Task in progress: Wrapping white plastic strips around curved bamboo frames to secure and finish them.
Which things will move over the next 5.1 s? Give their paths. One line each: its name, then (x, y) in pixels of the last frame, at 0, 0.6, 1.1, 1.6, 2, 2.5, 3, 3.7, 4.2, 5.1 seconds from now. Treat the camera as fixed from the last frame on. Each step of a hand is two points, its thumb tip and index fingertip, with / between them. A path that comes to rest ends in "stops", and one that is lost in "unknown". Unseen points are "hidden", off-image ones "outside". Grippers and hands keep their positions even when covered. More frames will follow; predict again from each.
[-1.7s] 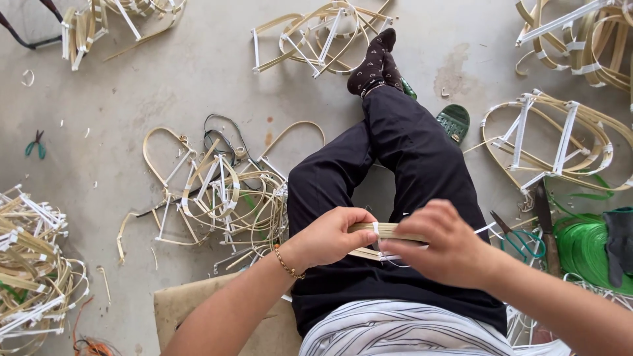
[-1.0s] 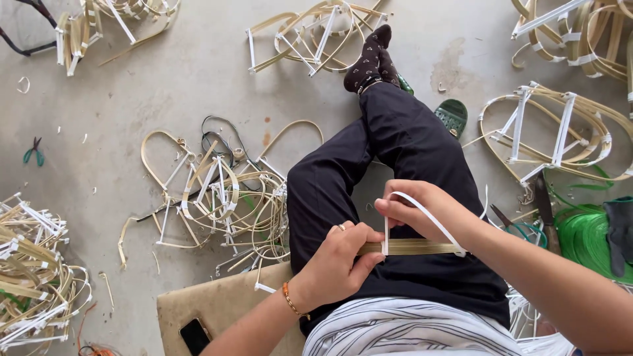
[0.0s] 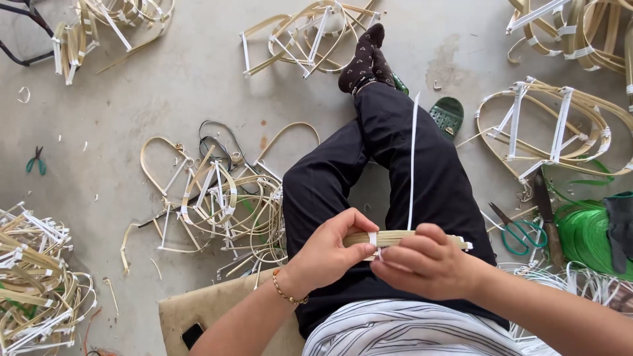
double bamboo frame with white bindings: (396, 240) (410, 246) (391, 241) (405, 245) (411, 240) (401, 163) (338, 159) (383, 174) stops
white plastic strip: (412, 173) (459, 217) (424, 175) (446, 232) (461, 201) (393, 143) (474, 152) (467, 135) (473, 172) (475, 181)
left hand: (374, 246)/(375, 233) (385, 261)/(382, 237) (373, 249)/(374, 235) (382, 259)/(380, 240) (371, 242)/(389, 225) (330, 181)/(338, 178) (332, 204)/(347, 200) (359, 209)/(375, 212) (358, 207)/(377, 215) (369, 209)/(381, 213)
right hand: (387, 267)/(375, 264) (382, 195)/(387, 205) (393, 266)/(386, 261) (385, 213)/(393, 219) (378, 209)/(390, 218) (406, 154)/(398, 151) (496, 156)/(489, 153) (393, 178)/(391, 167) (379, 212)/(374, 198) (382, 212)/(383, 199)

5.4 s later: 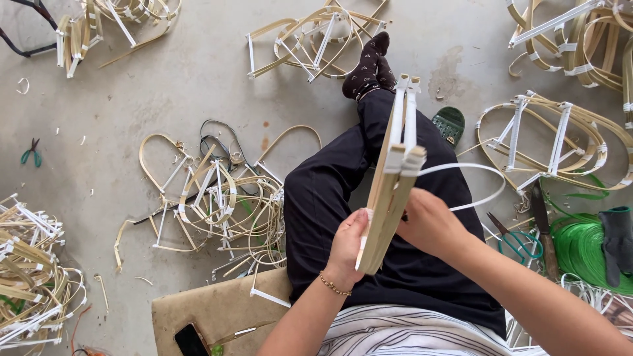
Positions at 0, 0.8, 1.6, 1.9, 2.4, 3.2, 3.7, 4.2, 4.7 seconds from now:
double bamboo frame with white bindings: (394, 178) (281, 148) (314, 153) (291, 138) (325, 179) (380, 168) (452, 165) (501, 183) (438, 210)
white plastic strip: (480, 168) (458, 241) (386, 235) (450, 202) (459, 256) (508, 267) hidden hidden hidden
teal-handled scissors: (514, 239) (514, 239) (514, 239) (514, 239) (512, 251) (479, 262) (511, 228) (524, 206) (524, 206)
left hand: (364, 210)/(382, 216) (307, 186)/(316, 184) (350, 192)/(360, 191) (349, 186)/(359, 184) (403, 210)/(408, 205) (433, 222)/(438, 224) (401, 201)/(396, 184) (398, 224)/(385, 202) (393, 218)/(385, 194)
right hand: (387, 223)/(387, 206) (493, 249)/(489, 251) (426, 255)/(438, 282) (569, 231)/(550, 225) (510, 256)/(517, 238) (460, 275)/(466, 239) (503, 240)/(519, 215) (497, 210)/(489, 191) (506, 211)/(490, 195)

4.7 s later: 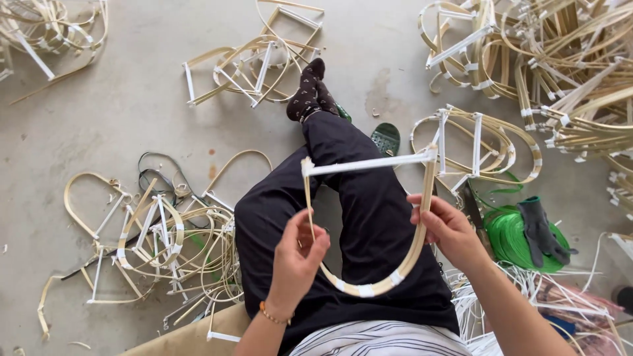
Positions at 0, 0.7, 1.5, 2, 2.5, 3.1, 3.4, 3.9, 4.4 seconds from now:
double bamboo frame with white bindings: (368, 222) (339, 252) (422, 234) (381, 221) (409, 201) (393, 196) (395, 196) (367, 161) (427, 237)
grey work glove: (541, 232) (541, 232) (541, 232) (538, 236) (372, 216) (396, 199) (407, 178) (434, 215) (403, 197)
left hand: (326, 239)/(316, 215) (297, 213)/(302, 213) (361, 304)/(357, 251) (360, 262)/(369, 253) (381, 254)/(386, 247) (379, 254)/(387, 244) (380, 257)/(388, 246) (318, 204)/(314, 186) (370, 259)/(348, 221)
right hand: (427, 214)/(413, 199) (391, 300)/(388, 266) (429, 219)/(415, 200) (497, 202)/(510, 194) (390, 224)/(402, 218) (388, 200)/(412, 181) (395, 190)/(423, 167) (424, 212)/(421, 210) (396, 193)/(401, 188)

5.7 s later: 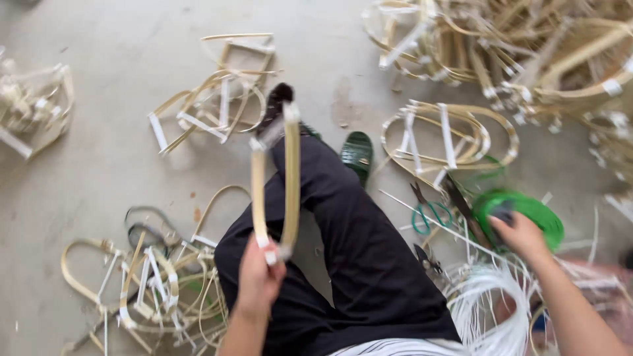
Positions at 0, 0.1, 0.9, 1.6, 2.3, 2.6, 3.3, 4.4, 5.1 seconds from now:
double bamboo frame with white bindings: (277, 183) (241, 140) (182, 133) (182, 133) (182, 133) (182, 133) hidden hidden hidden
grey work glove: (504, 214) (529, 214) hidden hidden hidden hidden hidden hidden hidden
U-shaped bamboo frame with white crossbar: hidden hidden (217, 306) (150, 300) (267, 219) (283, 212) (393, 150) (200, 243) (375, 127)
U-shaped bamboo frame with white crossbar: hidden hidden hidden hidden (210, 308) (210, 308) (210, 308) (210, 308) (209, 292)
left hand: (271, 240)/(268, 224) (245, 201)/(243, 198) (222, 303)/(216, 307) (117, 351)/(120, 334) (223, 271)/(237, 253) (266, 276)/(258, 256) (233, 341)/(224, 346) outside (229, 270)/(225, 258)
right hand: (488, 218)/(497, 217) (516, 219)/(529, 214) (402, 241)/(416, 250) (394, 223)/(402, 232) (314, 238)/(301, 226) (338, 219)/(327, 205) (460, 168)/(445, 166) (261, 274)/(257, 260) (436, 171)/(429, 177)

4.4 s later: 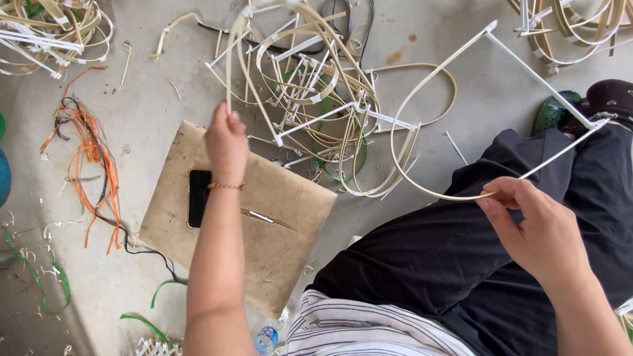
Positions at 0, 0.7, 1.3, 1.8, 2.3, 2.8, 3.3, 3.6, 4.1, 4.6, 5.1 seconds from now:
U-shaped bamboo frame with white crossbar: (485, 114) outside outside outside (469, 283) (486, 263) (472, 262) (477, 270) (484, 256) (473, 278) (489, 302)
U-shaped bamboo frame with white crossbar: (277, 69) (289, 107) hidden hidden hidden hidden hidden hidden hidden hidden hidden
U-shaped bamboo frame with white crossbar: (381, 153) (401, 143) outside (542, 254) (499, 276) (508, 265) (490, 267) (498, 275) (501, 254) (492, 279) (505, 301)
left hand: (237, 118)/(227, 100) (405, 143)/(418, 133) (531, 87)/(565, 44) (551, 166)/(562, 157) (464, 245)/(465, 225) (455, 220)/(459, 204) (440, 226)/(445, 207) (439, 224)/(444, 210) (465, 258)/(468, 260) (471, 299)/(471, 301) (481, 308)/(480, 314)
right hand: (485, 201)/(496, 188) outside outside outside (550, 286)/(530, 300) (520, 305)/(536, 291) (504, 304)/(522, 292) (522, 314)/(541, 295) outside outside outside

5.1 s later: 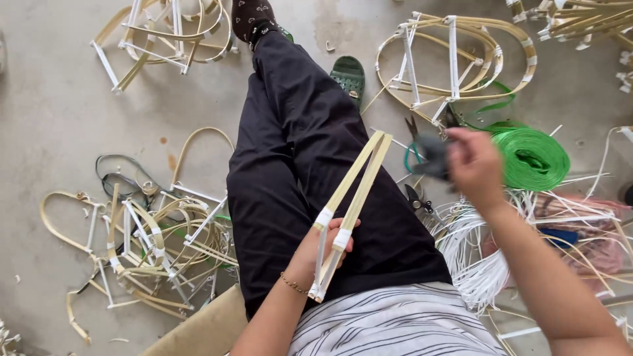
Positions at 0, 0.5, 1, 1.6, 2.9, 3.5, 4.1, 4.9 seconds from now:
grey work glove: (433, 158) (385, 178) (360, 188) (357, 173) (364, 212) (320, 220) (323, 205) (355, 208)
U-shaped bamboo frame with white crossbar: (348, 213) (343, 209) (367, 201) (338, 201) (355, 197) (307, 171) (304, 139) (326, 139)
U-shaped bamboo frame with white crossbar: (342, 208) (337, 204) (357, 197) (334, 200) (351, 194) (302, 168) (300, 139) (321, 139)
left hand: (346, 226)/(357, 223) (346, 226)/(357, 224) (350, 232)/(356, 237) (340, 235)/(350, 240) (326, 258)/(319, 230) (316, 240)/(318, 232) (296, 194)/(298, 184) (300, 191)/(306, 198)
right hand: (453, 149)/(450, 137) (391, 186)/(391, 173) (379, 212)/(354, 197) (383, 193)/(358, 178) (358, 241)/(339, 223) (355, 231)/(329, 210) (323, 216)/(330, 210) (337, 235)/(330, 196)

